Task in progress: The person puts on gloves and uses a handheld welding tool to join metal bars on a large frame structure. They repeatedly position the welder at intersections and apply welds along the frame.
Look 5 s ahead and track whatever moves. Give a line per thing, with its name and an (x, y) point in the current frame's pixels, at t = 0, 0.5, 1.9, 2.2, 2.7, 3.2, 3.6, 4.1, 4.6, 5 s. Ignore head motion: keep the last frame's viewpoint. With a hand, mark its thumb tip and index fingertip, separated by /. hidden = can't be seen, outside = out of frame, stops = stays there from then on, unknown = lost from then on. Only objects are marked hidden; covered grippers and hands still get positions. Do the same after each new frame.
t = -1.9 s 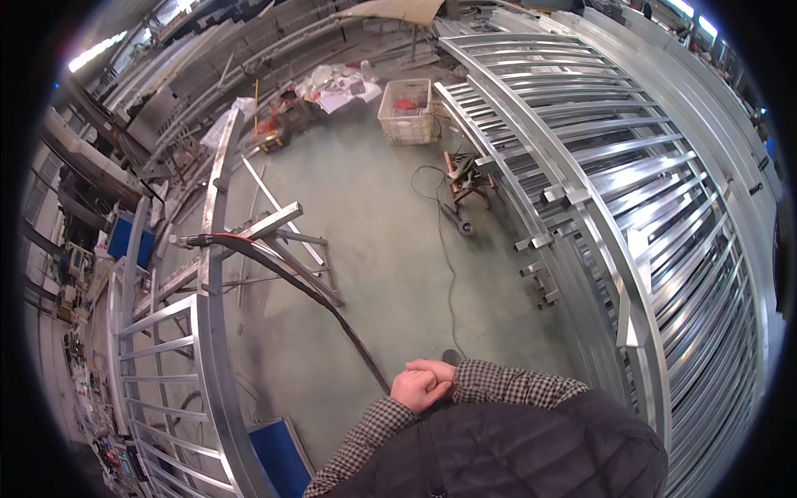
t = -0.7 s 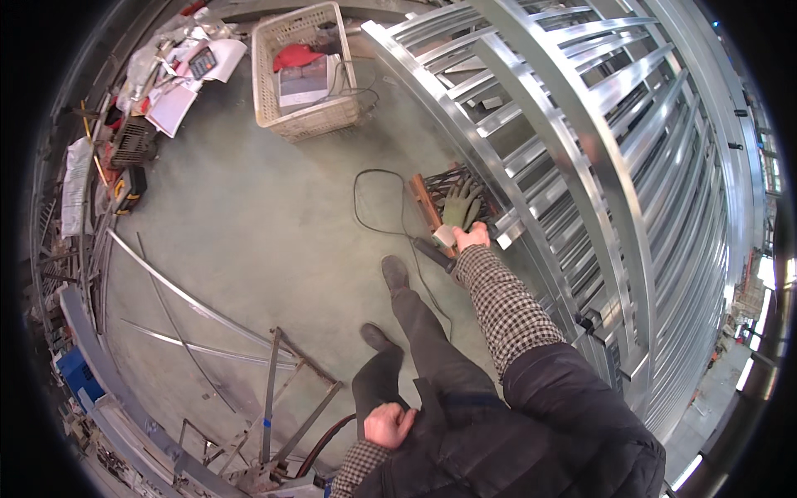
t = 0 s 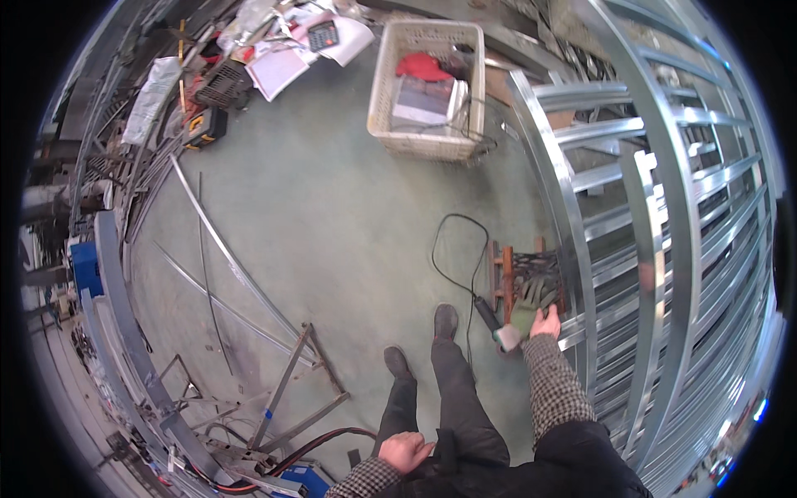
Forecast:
green work glove: (524, 311) (420, 399) outside outside outside outside outside outside outside outside
red-framed glasses: hidden (391, 436) outside hidden hidden hidden hidden hidden hidden hidden
left hand: (434, 446)/(416, 449) (388, 442)/(366, 428) outside unknown
right hand: (538, 310)/(548, 305) (439, 389)/(427, 376) outside outside outside outside outside outside outside outside

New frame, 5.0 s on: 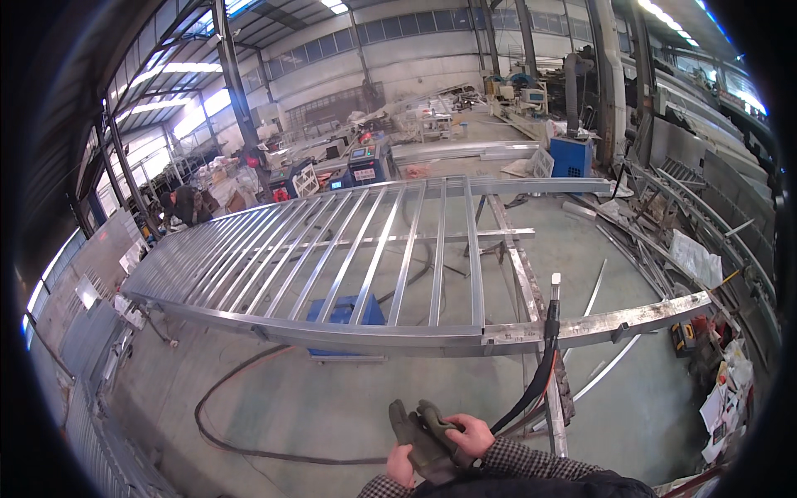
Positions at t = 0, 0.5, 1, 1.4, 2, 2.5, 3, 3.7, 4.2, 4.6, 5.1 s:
green work glove: (438, 431) (431, 435) (439, 447) (444, 448) (441, 447) (431, 444) (389, 426) (433, 438) hidden hidden hidden
green work glove: (408, 436) (413, 430) (421, 441) hidden hidden hidden hidden (404, 463) (428, 465) (450, 448) (453, 445)
left hand: (409, 445)/(417, 434) (431, 448)/(424, 431) (428, 449)/(423, 441) (430, 447)/(431, 448) (435, 448)/(427, 437) (429, 436)/(430, 433) (430, 432)/(432, 425) (460, 471)/(461, 466) (415, 438)/(422, 449) (449, 448)/(452, 438) (443, 459)/(450, 449)
right hand: (446, 433)/(446, 419) (437, 439)/(434, 422) (443, 439)/(440, 437) (448, 441)/(443, 440) (446, 443)/(440, 430) (432, 469)/(437, 458) (394, 413)/(371, 409) (412, 423)/(419, 406) (436, 460)/(443, 457) (450, 444)/(443, 454) (452, 446)/(446, 455)

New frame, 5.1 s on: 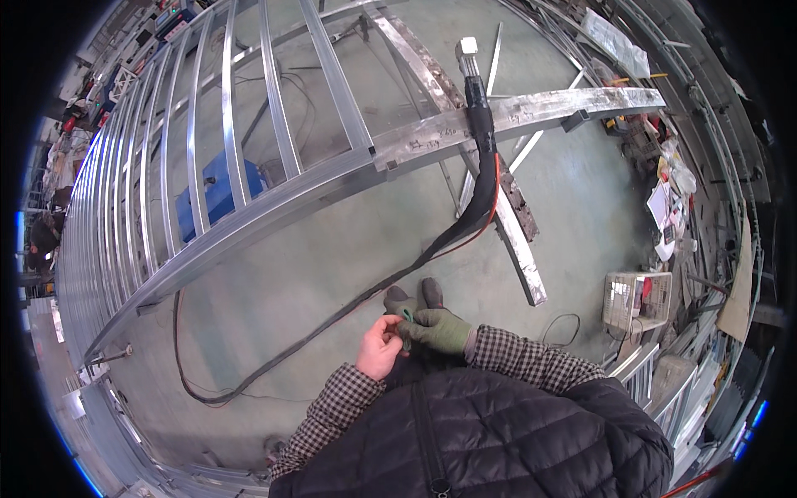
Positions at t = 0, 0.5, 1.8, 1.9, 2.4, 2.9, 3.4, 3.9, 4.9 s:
green work glove: (403, 316) (402, 294) (388, 234) (383, 230) (410, 221) hidden hidden hidden hidden
left hand: (401, 338)/(403, 319) (373, 315)/(368, 302) (364, 216)/(401, 211) (365, 227)/(398, 209) (445, 202)/(443, 192) (403, 151)/(392, 130) (357, 103)/(355, 116) (363, 115)/(361, 124) (377, 106)/(358, 120)
right hand: (404, 326)/(401, 332) (386, 317)/(388, 313) (381, 299)/(388, 297) (377, 265)/(384, 273) (385, 296)/(396, 294) (393, 265)/(387, 258) (373, 134)/(379, 118) (363, 147)/(367, 125) (358, 154)/(367, 135)

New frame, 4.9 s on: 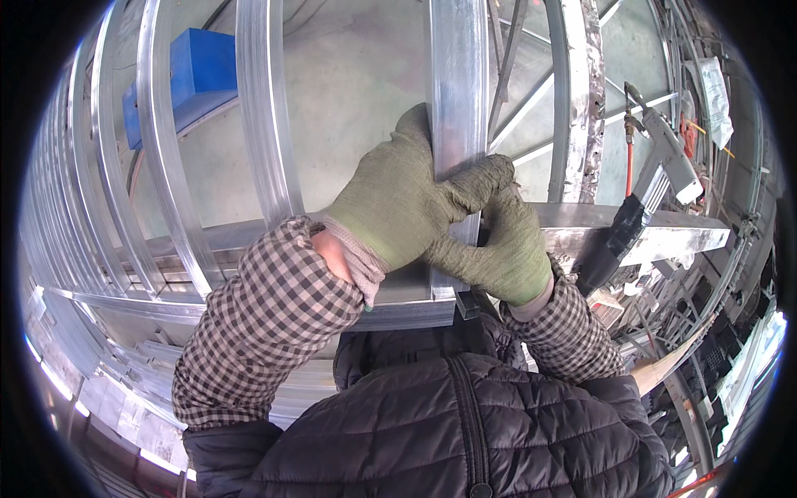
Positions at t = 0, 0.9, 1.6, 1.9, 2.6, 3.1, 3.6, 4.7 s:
handheld laser welding gun: (667, 159) (667, 159) (667, 159) (667, 159) (667, 159) (667, 159) (642, 116) (775, 241)
left hand: (502, 178)/(437, 124) (509, 178)/(443, 123) (497, 173)/(449, 131) (502, 176)/(453, 132) (509, 170)/(456, 132) (504, 143)/(453, 114) (410, 120)/(373, 79) (174, 220)/(163, 205)
right hand: (423, 243)/(449, 197) (427, 243)/(448, 185) (426, 255)/(452, 192) (429, 257)/(452, 200) (438, 242)/(458, 189) (668, 260)/(682, 229) (619, 119)/(628, 111) (751, 258)/(744, 213)

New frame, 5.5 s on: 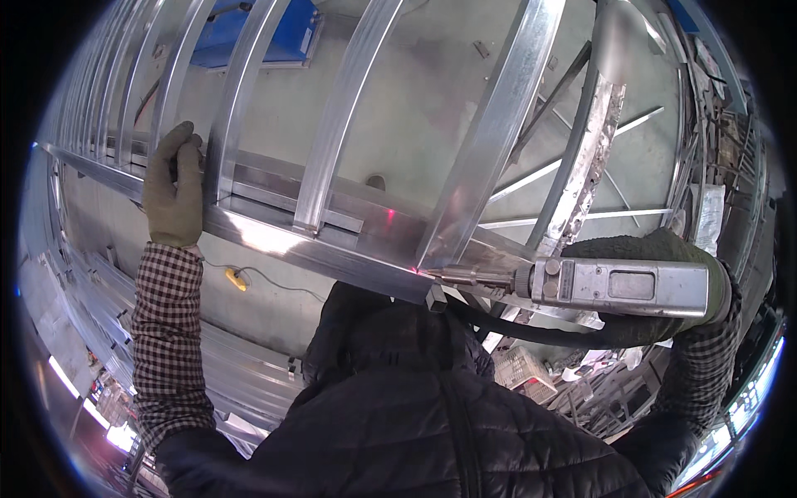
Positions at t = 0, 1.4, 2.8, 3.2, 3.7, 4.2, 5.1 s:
handheld laser welding gun: (604, 285) (602, 278) (611, 284) (653, 267) (637, 249) (636, 270) (587, 112)
left hand: (189, 146)/(190, 130) (178, 151)/(182, 135) (180, 151)/(184, 135) (178, 152)/(183, 135) (194, 154)/(198, 142) (202, 161)/(205, 141) (244, 160)/(262, 134)
right hand: (602, 289)/(585, 232) (590, 287)/(580, 232) (591, 288)/(583, 232) (589, 288)/(580, 233) (604, 290)/(600, 233) (601, 340)/(609, 275) (559, 149)/(558, 164)

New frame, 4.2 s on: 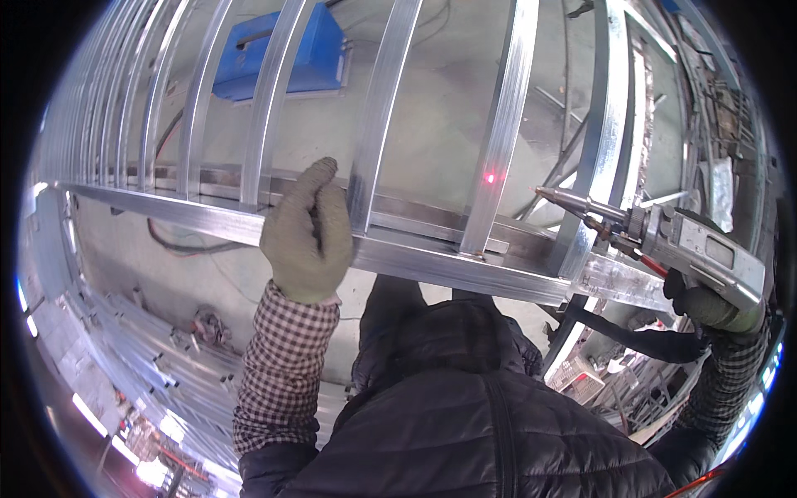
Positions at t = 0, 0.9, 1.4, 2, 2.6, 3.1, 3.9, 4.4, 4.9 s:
handheld laser welding gun: (691, 249) (664, 150) (654, 130) (670, 143) (694, 157) (603, 172) (551, 189) (510, 189) (511, 189)
left hand: (326, 186)/(322, 165) (383, 186)/(374, 161) (380, 216)/(358, 159) (387, 206)/(357, 152) (387, 156)/(359, 121) (389, 153)/(373, 140) (389, 152)/(359, 141) (396, 159)/(358, 134) (391, 155)/(362, 134)
right hand: (680, 300)/(675, 256) (669, 185)/(648, 186) (670, 174)/(642, 158) (674, 204)/(647, 165) (693, 206)/(676, 189) (596, 232)/(569, 188) (564, 260)/(519, 200) (539, 255)/(487, 199) (526, 270)/(473, 214)

